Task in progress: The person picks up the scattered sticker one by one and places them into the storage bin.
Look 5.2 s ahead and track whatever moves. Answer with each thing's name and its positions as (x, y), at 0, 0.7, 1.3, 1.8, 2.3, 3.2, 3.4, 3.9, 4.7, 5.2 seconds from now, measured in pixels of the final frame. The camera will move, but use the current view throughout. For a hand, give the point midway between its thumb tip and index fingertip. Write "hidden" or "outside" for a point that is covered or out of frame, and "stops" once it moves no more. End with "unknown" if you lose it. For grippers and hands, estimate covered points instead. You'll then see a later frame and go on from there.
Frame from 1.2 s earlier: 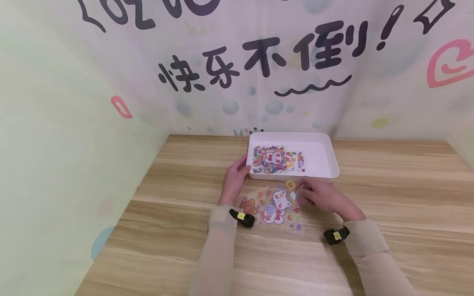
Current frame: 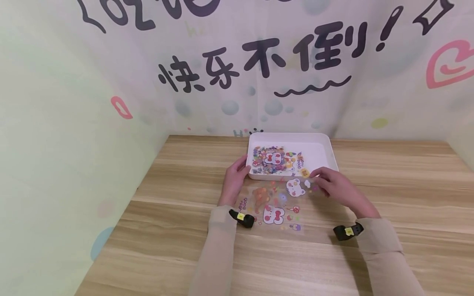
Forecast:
clear sticker sheet with brown and white bears: (283, 192) (288, 182) (293, 171) (293, 166) (291, 161) (283, 154) (282, 153) (281, 155) (280, 158) (280, 160)
right hand: (311, 179) (319, 172) (324, 165) (324, 162) (322, 158) (310, 152) (310, 152) (308, 153) (305, 154) (303, 155)

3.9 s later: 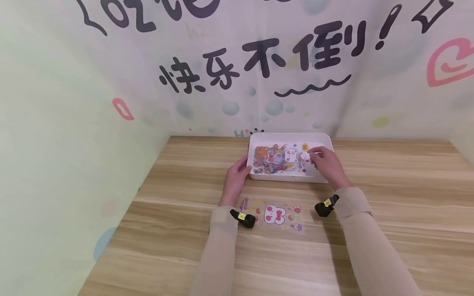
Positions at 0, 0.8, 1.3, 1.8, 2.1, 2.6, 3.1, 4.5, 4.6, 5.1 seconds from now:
right hand: (308, 152) (306, 153) (304, 155) (304, 156) (304, 159) (305, 162) (305, 159) (307, 153) (307, 154) (306, 163)

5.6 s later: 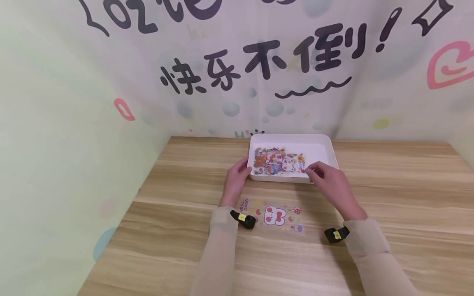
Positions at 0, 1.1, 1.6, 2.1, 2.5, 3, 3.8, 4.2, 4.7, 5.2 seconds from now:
right hand: (304, 171) (295, 190) (294, 198) (294, 207) (294, 211) (295, 213) (294, 213) (292, 212) (294, 208) (297, 206)

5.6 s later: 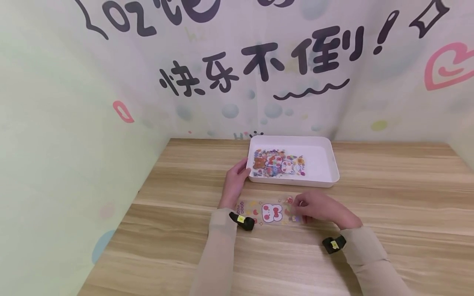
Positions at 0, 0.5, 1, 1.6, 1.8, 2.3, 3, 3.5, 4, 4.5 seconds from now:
clear sticker sheet with red-bow rabbit: (270, 213) (270, 210) (273, 207) (276, 204) (276, 203) (285, 200) (291, 193) (291, 182) (294, 171) (292, 168)
right hand: (293, 212) (294, 211) (299, 205) (302, 199) (302, 198) (312, 195) (319, 191) (319, 182) (322, 173) (320, 168)

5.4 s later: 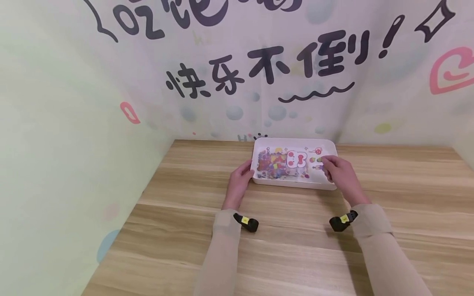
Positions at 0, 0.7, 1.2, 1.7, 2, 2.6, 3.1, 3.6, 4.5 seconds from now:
clear sticker sheet with red-bow rabbit: (293, 160) (291, 155) (291, 156) (288, 159) (288, 161) (286, 163) (285, 166) stops
right hand: (319, 160) (316, 156) (315, 156) (313, 157) (312, 158) (310, 161) (308, 164) stops

